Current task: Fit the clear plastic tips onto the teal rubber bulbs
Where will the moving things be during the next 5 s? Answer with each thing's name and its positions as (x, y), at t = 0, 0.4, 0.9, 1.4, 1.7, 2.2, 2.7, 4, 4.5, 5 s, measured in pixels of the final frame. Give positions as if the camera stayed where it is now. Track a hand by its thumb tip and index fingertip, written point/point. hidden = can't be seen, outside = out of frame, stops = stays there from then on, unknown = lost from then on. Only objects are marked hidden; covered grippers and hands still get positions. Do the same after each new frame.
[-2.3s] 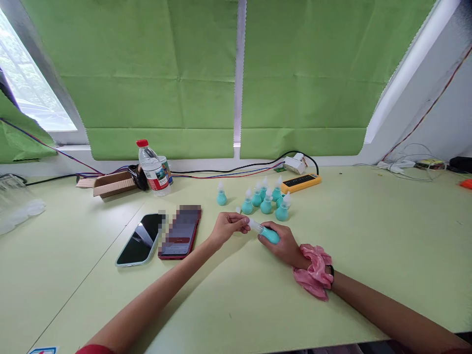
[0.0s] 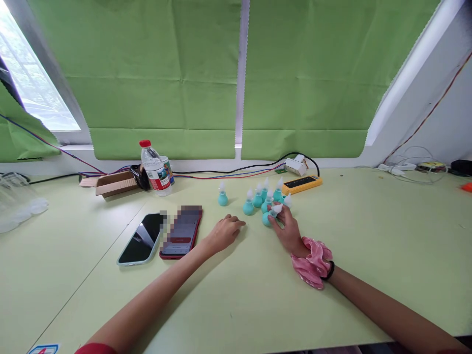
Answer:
clear plastic tip: (277, 208) (275, 207) (268, 202) stops
clear plastic connector tube: (234, 230) (237, 231) (232, 233) (237, 241) (234, 241) (235, 242) (239, 242) stops
left hand: (236, 229)/(246, 225) (242, 239)/(249, 223) (228, 238)/(238, 224) (239, 245)/(241, 240) (239, 243)/(240, 239) (239, 244)/(241, 239) (242, 246)/(243, 242) (241, 247)/(241, 244) (242, 246)/(242, 241) (243, 247)/(240, 239)
right hand: (270, 218)/(273, 205) (268, 219)/(275, 201) (268, 221)/(276, 202) (252, 236)/(241, 229) (255, 232)/(247, 224) (252, 233)/(246, 230) (247, 241)/(243, 241) (247, 248)/(240, 246) (250, 242)/(245, 237) (246, 246)/(241, 241)

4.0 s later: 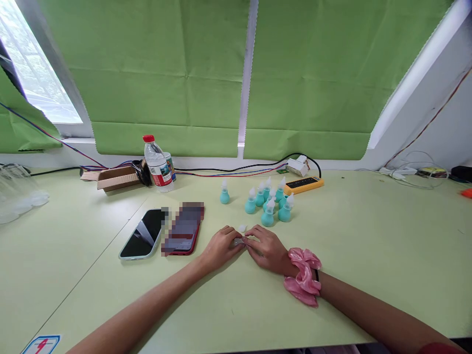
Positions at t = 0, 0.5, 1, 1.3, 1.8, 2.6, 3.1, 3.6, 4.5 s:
left hand: (243, 244)/(244, 242) (244, 244)/(244, 239) (245, 244)/(243, 236) (244, 244)/(241, 241) (245, 245)/(245, 240) (244, 247)/(245, 244) (240, 243)/(243, 239) (239, 243)/(243, 238) (235, 240)/(238, 233)
right hand: (250, 246)/(242, 244) (252, 240)/(248, 234) (248, 244)/(244, 239) (249, 245)/(242, 240) (250, 244)/(245, 241) (302, 197)/(301, 191) (297, 207)/(289, 195) (293, 205)/(293, 202) (252, 244)/(250, 238)

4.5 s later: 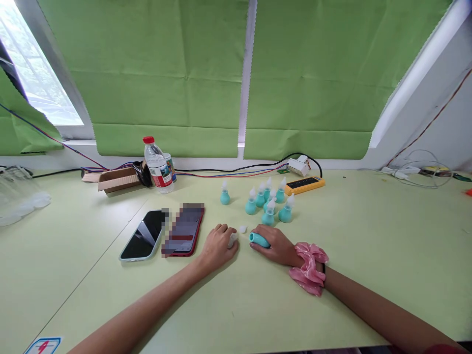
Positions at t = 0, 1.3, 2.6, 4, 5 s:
teal rubber bulb: (260, 240) (260, 243) (269, 238) (259, 249) (260, 247)
clear plastic connector tube: (232, 240) (243, 240) (254, 228) (242, 240) (244, 237)
left hand: (235, 241)/(238, 234) (252, 243)/(248, 242) (246, 238)/(251, 230) (237, 225)/(242, 231) (237, 228)/(242, 227)
right hand: (252, 245)/(251, 239) (249, 252)/(254, 250) (260, 227)/(257, 240) (247, 244)/(249, 250) (248, 241)/(254, 249)

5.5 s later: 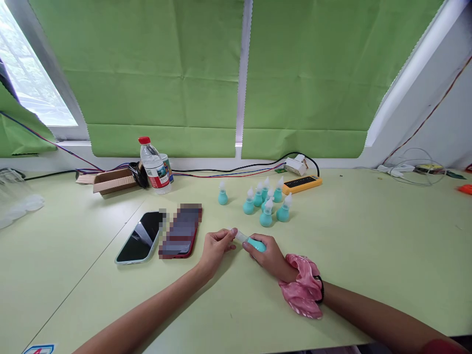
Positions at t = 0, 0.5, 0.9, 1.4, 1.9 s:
teal rubber bulb: (257, 245) (257, 248) (255, 252) (229, 209) (229, 204)
clear plastic connector tube: (242, 238) (242, 236) (241, 236) (228, 199) (228, 197)
clear plastic tip: (235, 233) (235, 231) (235, 229) (227, 191) (228, 191)
left hand: (236, 230)/(240, 239) (237, 230)/(240, 241) (237, 229)/(243, 234) (217, 222)/(220, 214) (225, 236)/(229, 233)
right hand: (243, 246)/(250, 252) (244, 241)/(252, 251) (245, 237)/(248, 249) (224, 203)/(227, 204) (244, 213)/(239, 215)

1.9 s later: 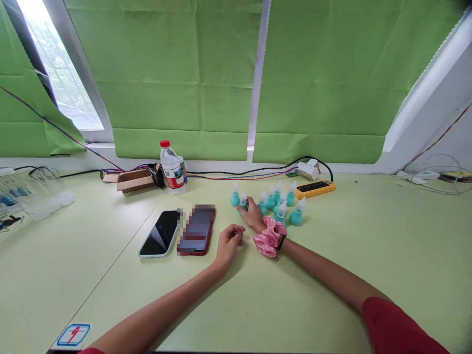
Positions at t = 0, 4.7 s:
teal rubber bulb: (280, 218) (278, 243)
clear plastic tip: (282, 206) (261, 228)
right hand: (258, 214)/(253, 216) (268, 226)/(266, 231)

